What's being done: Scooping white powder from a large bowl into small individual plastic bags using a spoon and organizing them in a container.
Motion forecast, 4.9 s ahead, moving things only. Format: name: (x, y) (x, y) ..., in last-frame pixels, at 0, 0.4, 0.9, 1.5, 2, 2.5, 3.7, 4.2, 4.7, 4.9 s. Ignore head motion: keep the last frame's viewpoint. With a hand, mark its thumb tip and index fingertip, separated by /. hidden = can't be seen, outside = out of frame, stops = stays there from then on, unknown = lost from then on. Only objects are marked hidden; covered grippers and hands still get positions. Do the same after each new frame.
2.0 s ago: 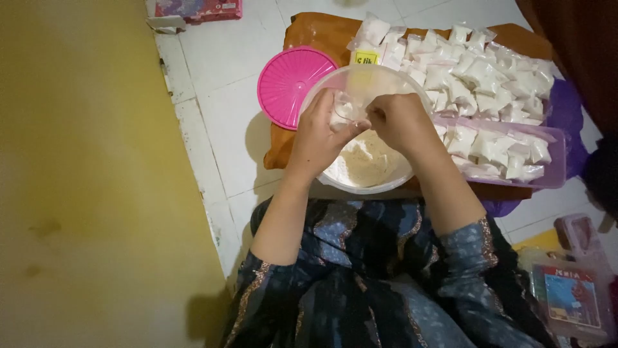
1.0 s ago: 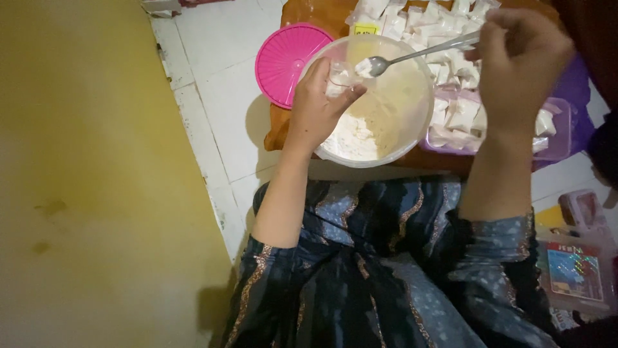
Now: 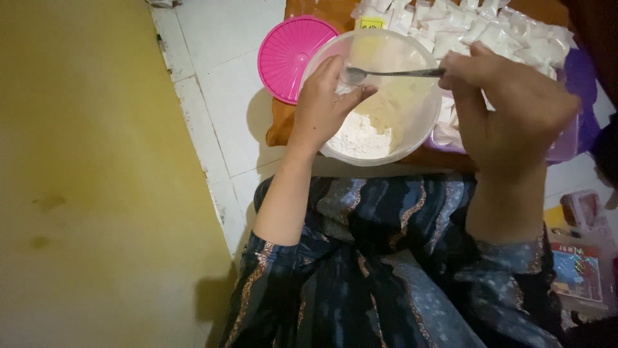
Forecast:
metal spoon: (398, 73) (424, 56) (376, 71) (379, 75) (367, 90) (364, 101) (430, 48) (422, 59) (412, 73) (405, 84)
small zip bag of white powder: (346, 83) (348, 78) (349, 78) (359, 81) (365, 73) (359, 73) (353, 71) (362, 76) (363, 80) (359, 81)
left hand: (377, 87)/(352, 74) (373, 83)/(354, 67) (378, 85)/(355, 70) (380, 89)/(369, 75) (390, 82)/(376, 53) (380, 81)/(370, 48) (383, 84)/(359, 58) (384, 95)/(369, 53) (389, 97)/(373, 68) (386, 92)/(373, 63)
right hand: (452, 52)/(447, 60) (502, 51)/(497, 80) (396, 61)/(390, 49) (393, 67)/(385, 59) (387, 73)/(381, 70) (379, 77)/(384, 88) (498, 38)/(489, 40) unknown

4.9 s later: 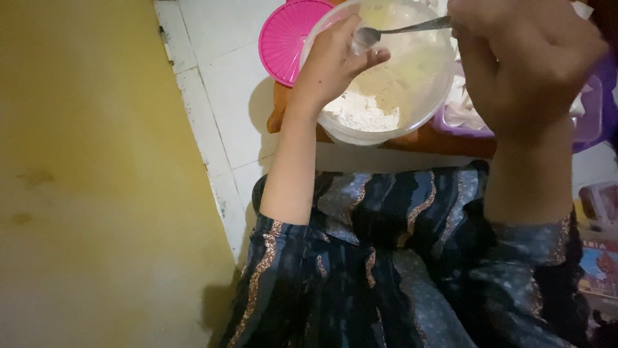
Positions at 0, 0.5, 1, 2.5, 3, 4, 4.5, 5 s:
metal spoon: (408, 28) (427, 21) (369, 66) hidden hidden hidden hidden hidden
small zip bag of white powder: (360, 44) (359, 38) (361, 33) (362, 39) (369, 48) (381, 50) stops
left hand: (389, 53)/(374, 24) (380, 34)/(366, 8) (392, 43)/(370, 0) (369, 51)/(361, 11) (373, 72)/(365, 25) (370, 34)/(370, 34) (373, 31)/(369, 37) (370, 32)/(366, 39)
right hand: outside/(461, 17) outside (396, 35)/(390, 28) (380, 56)/(386, 38) (386, 62)/(386, 57) (397, 45)/(399, 44) (399, 39)/(403, 39) (399, 39)/(403, 38)

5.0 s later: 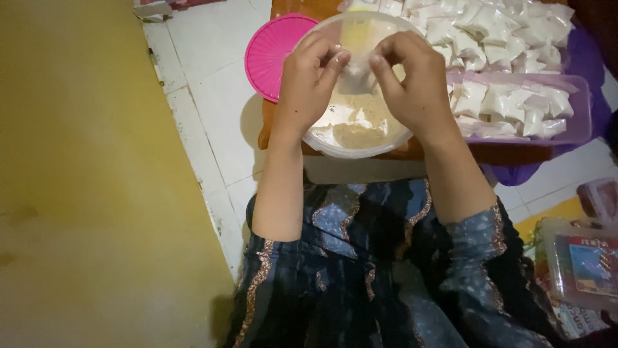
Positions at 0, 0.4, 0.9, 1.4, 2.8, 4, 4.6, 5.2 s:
small zip bag of white powder: (357, 74) (353, 77) (353, 80) (353, 78) (357, 84) (357, 88) (357, 90) (356, 84)
left hand: (346, 56)/(343, 62) (348, 58)/(345, 64) (348, 57)/(343, 64) (348, 59)/(344, 65) (351, 76)/(354, 56) (354, 80)/(354, 59) (354, 85)/(352, 58) (348, 70)/(335, 44)
right hand: (375, 61)/(379, 60) (367, 72)/(373, 56) (371, 71)/(374, 50) (367, 73)/(368, 47) (375, 80)/(375, 46) (369, 81)/(373, 45) (366, 87)/(367, 57) (377, 75)/(391, 41)

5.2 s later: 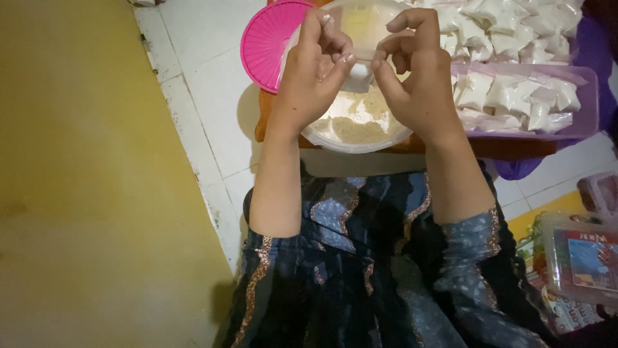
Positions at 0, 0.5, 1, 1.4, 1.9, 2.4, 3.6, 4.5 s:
right hand: (381, 63)/(397, 26) (390, 55)/(412, 21) (382, 59)/(396, 24) (384, 56)/(395, 26) (378, 67)/(387, 29) (382, 72)/(387, 31) (378, 68)/(386, 30) (373, 72)/(383, 33)

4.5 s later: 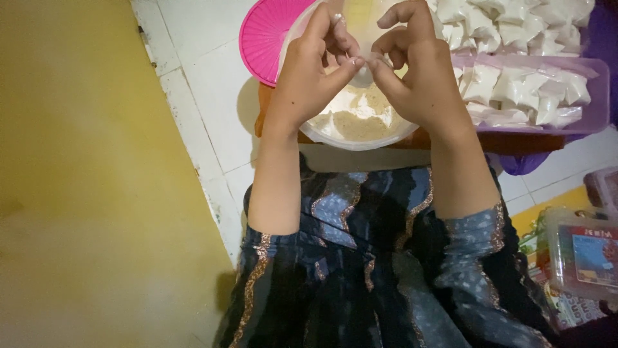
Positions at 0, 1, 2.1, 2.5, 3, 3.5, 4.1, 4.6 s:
small zip bag of white powder: (363, 70) (361, 68) (388, 32) (515, 69) (475, 76) (468, 83) stops
left hand: (360, 60)/(352, 20) (356, 52)/(335, 11) (348, 36)/(341, 14) (350, 30)/(338, 19) (353, 30)/(342, 20) (354, 32)/(348, 32) (354, 34)/(345, 41) (354, 35)/(347, 43)
right hand: (377, 63)/(388, 22) (380, 62)/(396, 20) (425, 28)/(420, 27) (545, 43)/(543, 50) (508, 66)/(512, 65) (430, 115)/(431, 106) (408, 122)/(415, 96) (406, 126)/(408, 101)

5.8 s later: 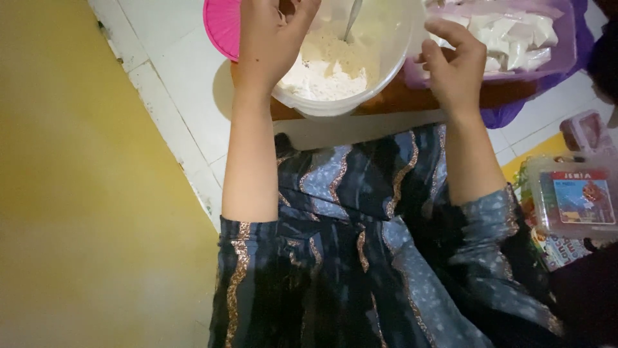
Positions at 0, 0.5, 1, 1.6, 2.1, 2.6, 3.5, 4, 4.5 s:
empty clear zip bag with red line: (421, 43) (427, 6) outside (317, 15) (327, 23) (326, 21) (324, 15) outside (321, 7)
left hand: outside outside outside outside (317, 14)/outside (316, 11)/outside (317, 13)/outside outside (338, 34)/outside
right hand: (428, 47)/(428, 27) (440, 2)/outside outside outside (350, 3)/outside (346, 12)/outside (350, 7)/(350, 9) outside/(355, 1) (342, 14)/(328, 19)

